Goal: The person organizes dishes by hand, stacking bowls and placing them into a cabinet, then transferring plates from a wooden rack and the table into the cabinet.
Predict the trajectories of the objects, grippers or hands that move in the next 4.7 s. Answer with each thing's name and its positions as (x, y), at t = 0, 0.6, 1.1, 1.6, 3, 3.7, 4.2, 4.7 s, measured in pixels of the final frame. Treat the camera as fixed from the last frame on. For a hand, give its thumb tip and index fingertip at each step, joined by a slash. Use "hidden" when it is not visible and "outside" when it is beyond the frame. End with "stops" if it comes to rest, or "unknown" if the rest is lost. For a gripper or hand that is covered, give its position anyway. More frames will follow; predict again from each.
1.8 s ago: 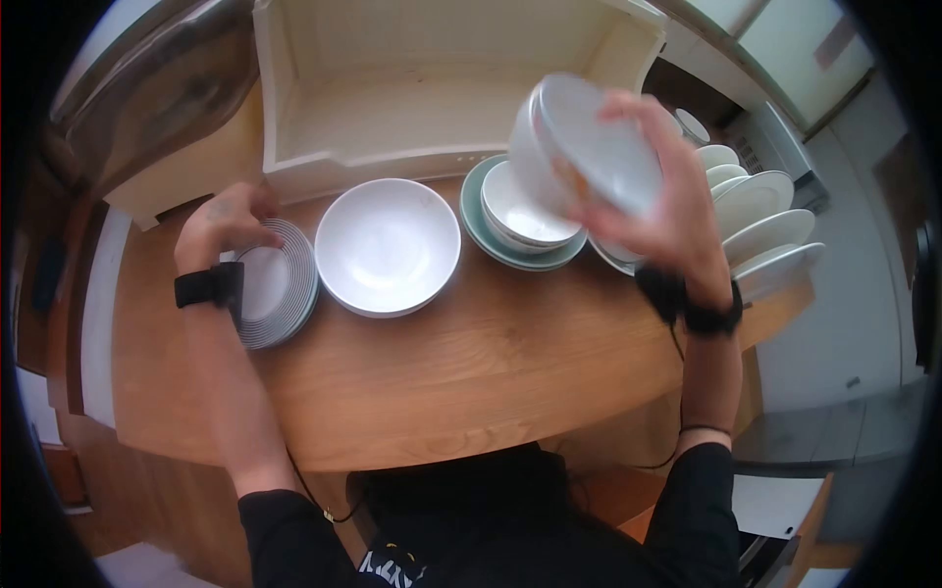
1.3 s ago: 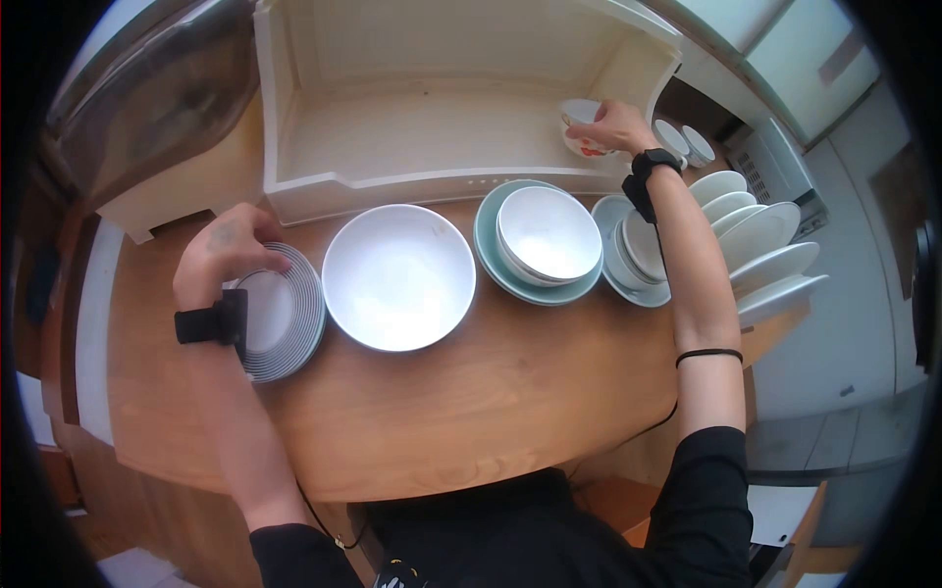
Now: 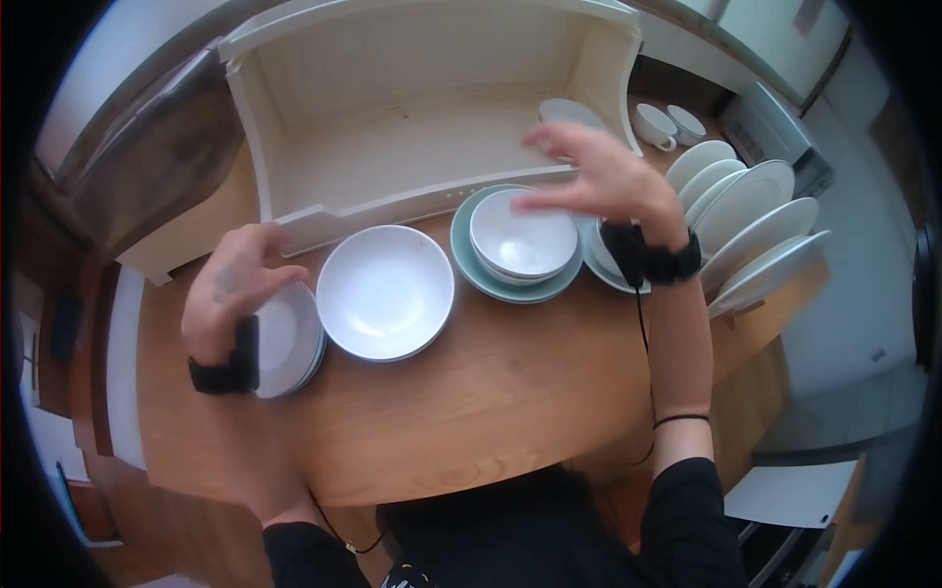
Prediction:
stack of small white bowls: (524, 238) (506, 237) (565, 112) (568, 110) (579, 115) stops
stack of small dark-rimmed bowls: (606, 247) (606, 247) (606, 247) (606, 247) (606, 247) (616, 161) (574, 88) (577, 97)
left hand: (294, 277)/(279, 251) (510, 432)/(517, 407) (554, 481)/(551, 469) (552, 458)/(549, 446) (552, 453)/(557, 441) (552, 450)/(555, 439) (560, 445)/(553, 433) (560, 445)/(554, 434)
right hand: (520, 205)/(533, 149) (524, 278)/(526, 218) (573, 149)/(581, 100) (557, 120)/(586, 99) (596, 190)/(625, 149) (614, 185)/(614, 115) (572, 98)/(579, 64) (559, 108)/(573, 73)

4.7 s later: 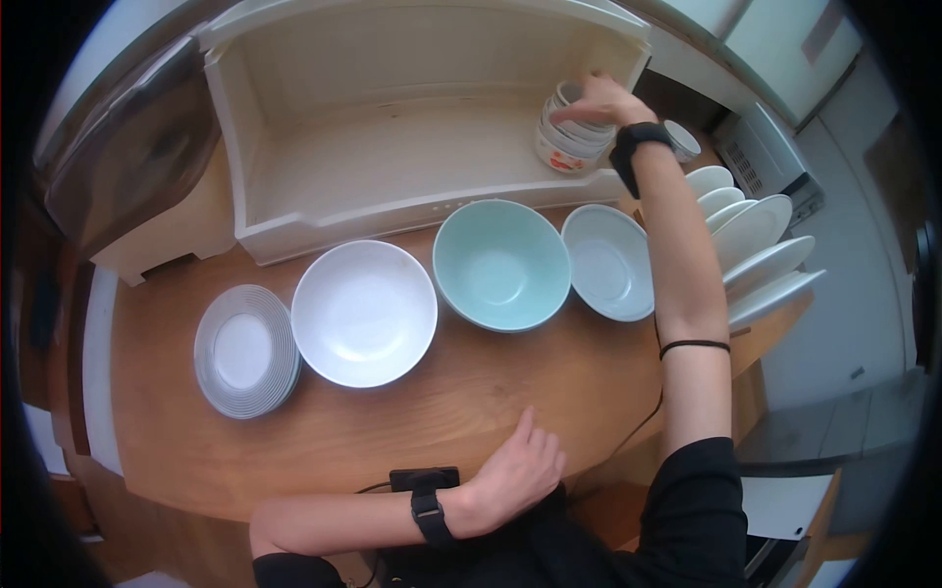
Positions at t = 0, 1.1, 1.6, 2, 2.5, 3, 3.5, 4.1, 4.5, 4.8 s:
large white rimmed plate: (776, 298) (776, 298) (763, 334) (801, 315) (422, 117) (361, 114) (347, 158) stops
large smooth white plate: (770, 266) (770, 266) (770, 266) (770, 266) (770, 266) (770, 266) (770, 266) (770, 266) (770, 266) (768, 287)
left hand: (542, 469)/(536, 458) (533, 482)/(538, 456) (532, 485)/(536, 458) (533, 478)/(536, 454) (540, 461)/(542, 443) (552, 466)/(547, 445) (557, 466)/(552, 446) (556, 468)/(549, 449) (537, 488)/(540, 458) (537, 487)/(538, 456)
right hand: (559, 121)/(575, 83) (790, 285)/(789, 250) (801, 295)/(804, 288) (872, 251)/(870, 229) (533, 86)/(529, 80) (418, 77)/(429, 80) (399, 123)/(416, 131) (447, 127)/(468, 109) (804, 238)/(802, 206) (808, 255)/(802, 242)

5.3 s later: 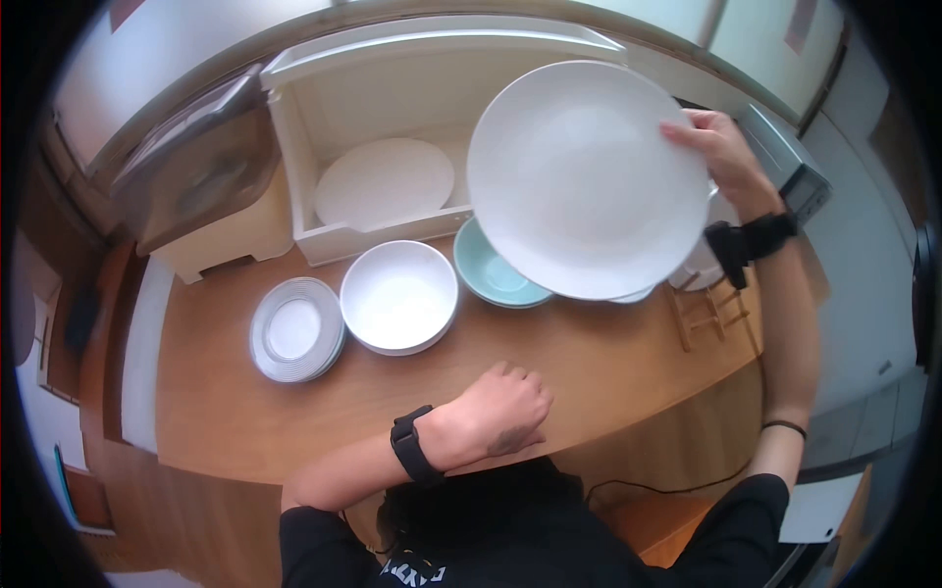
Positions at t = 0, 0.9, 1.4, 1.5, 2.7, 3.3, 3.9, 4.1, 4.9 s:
large smooth white plate: (589, 179) (408, 163) (397, 182) (395, 182) (370, 178) stops
white wide-rimmed plate: (715, 208) (715, 208) (715, 208) (715, 208) (715, 208) (733, 215) (493, 141) (444, 147) (377, 172)
left hand: (539, 437)/(525, 407) (344, 258)/(318, 244) (352, 266)/(320, 241) (354, 267)/(322, 242) (359, 263)/(336, 253) (350, 265)/(325, 243) (365, 274)/(348, 258) (374, 273)/(358, 261) (400, 288)/(362, 253)
right hand: (661, 128)/(656, 130) (445, 122)/(449, 128) (439, 155)/(449, 163) (437, 154)/(448, 165) (516, 133)/(526, 124) (764, 174)/(769, 170) (570, 112)/(568, 119) (502, 115)/(505, 122) (427, 148)/(436, 159)

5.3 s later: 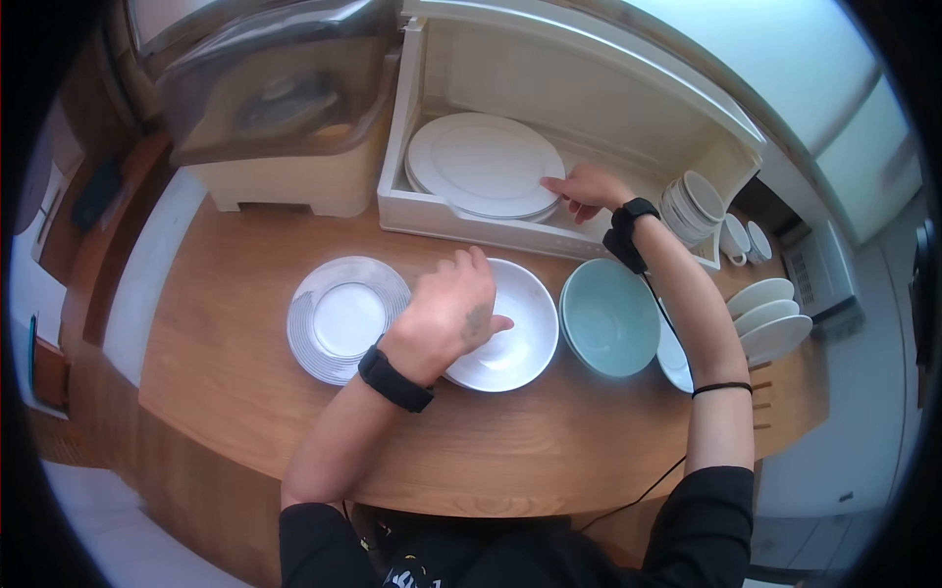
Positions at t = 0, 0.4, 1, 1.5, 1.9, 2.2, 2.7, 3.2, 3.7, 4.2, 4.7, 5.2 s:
large smooth white plate: (411, 171) (411, 171) (520, 165) (497, 172) (493, 175) hidden hidden hidden hidden hidden hidden hidden
white wide-rimmed plate: (486, 165) (484, 163) (513, 153) (496, 161) (488, 166) (486, 166) (478, 175) stops
small white plate: (776, 338) (776, 338) (776, 338) (776, 338) (776, 338) (776, 338) (776, 338) (789, 342) (688, 192) (519, 153) (505, 157) (493, 160)
left hand: (505, 322)/(472, 260) (506, 329)/(477, 265) (505, 325)/(476, 265) (504, 321)/(478, 266) (504, 320)/(479, 263) (505, 324)/(477, 264) (500, 324)/(484, 255) (493, 322)/(483, 253) (497, 325)/(469, 285) (520, 352)/(493, 316) (523, 365)/(503, 333) (517, 357)/(507, 323)
right hand: (542, 180)/(570, 205) (546, 189)/(560, 206) (575, 167)/(573, 165) (562, 187)/(569, 192) (550, 195)/(568, 213) (543, 194)/(567, 214) (810, 316)/(804, 285) (817, 330)/(819, 321) (746, 207)/(736, 207) (569, 153)/(565, 157) (550, 167)/(554, 181) (553, 172)/(574, 192)

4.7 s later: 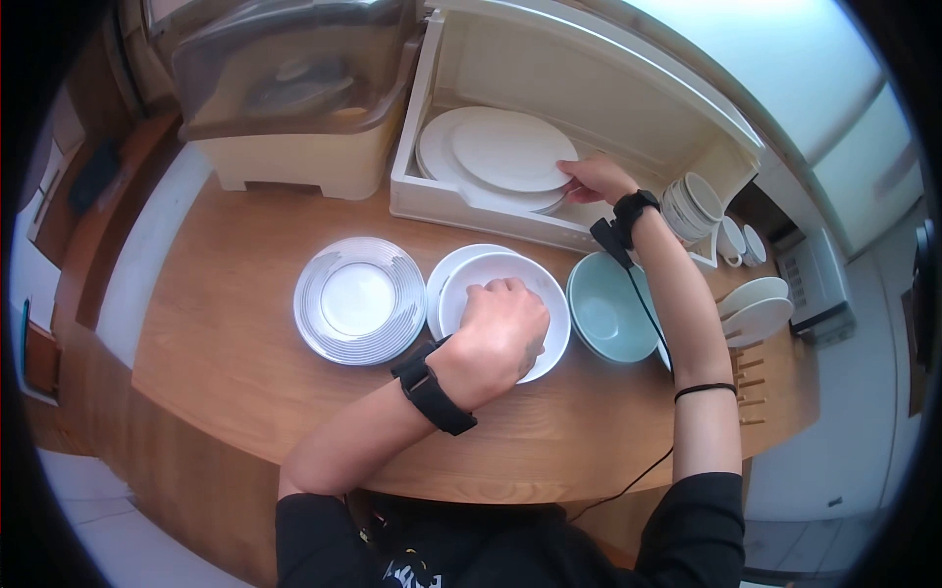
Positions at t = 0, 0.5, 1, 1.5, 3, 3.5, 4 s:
pale blue shallow bowl: (664, 353) (664, 353) (664, 353) (664, 353) (686, 332) (649, 191) (615, 190)
large white bowl: (505, 316) (505, 317) (492, 312) (475, 307) (479, 300) (493, 303) (493, 303)
left hand: (531, 349)/(512, 317) (527, 341)/(518, 306) (458, 277)/(469, 251) (454, 269)/(452, 248) (465, 269)/(455, 248) (539, 327)/(546, 295) (551, 342)/(548, 312)
right hand: (558, 161)/(561, 175) (562, 166)/(581, 186) (661, 299)/(667, 296) (649, 304)/(654, 292) (712, 357)/(702, 359) (677, 222)/(663, 225) (642, 218)/(632, 218)

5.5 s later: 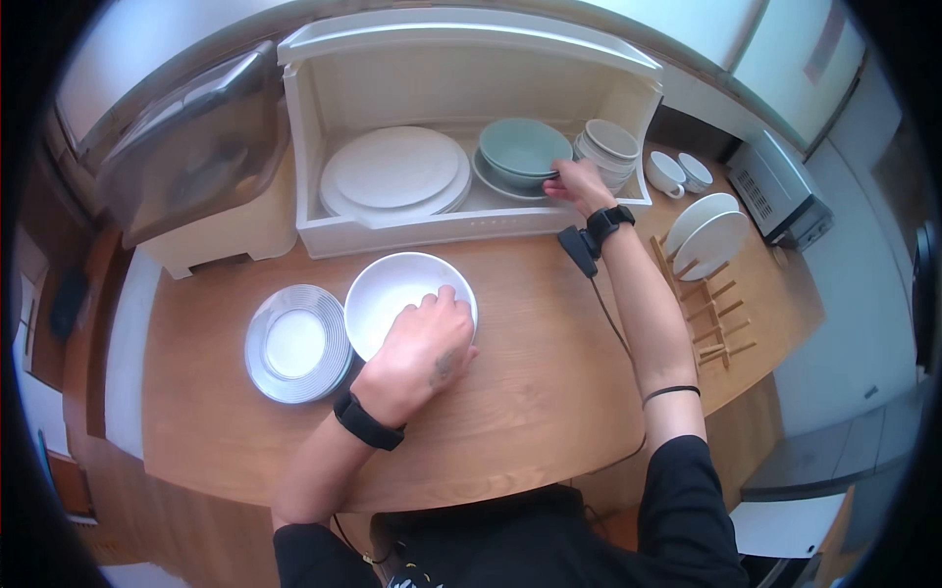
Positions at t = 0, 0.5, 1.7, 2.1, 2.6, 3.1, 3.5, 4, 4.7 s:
stack of teal bowls: (524, 151) (521, 158) (559, 173) stops
large white bowl: (411, 312) (411, 312) (447, 291) (494, 200) (523, 149) stops
left hand: (469, 352)/(450, 324) (469, 352)/(449, 324) (466, 351)/(469, 344) (512, 371)/(523, 332) (470, 364)/(473, 345) (460, 368)/(474, 334) (471, 367)/(474, 333) stops
right hand: (553, 164)/(550, 172) (550, 173)/(559, 188) (496, 289)/(502, 315) (551, 204)/(543, 217) (559, 154)/(551, 170) (561, 158)/(566, 187) stops

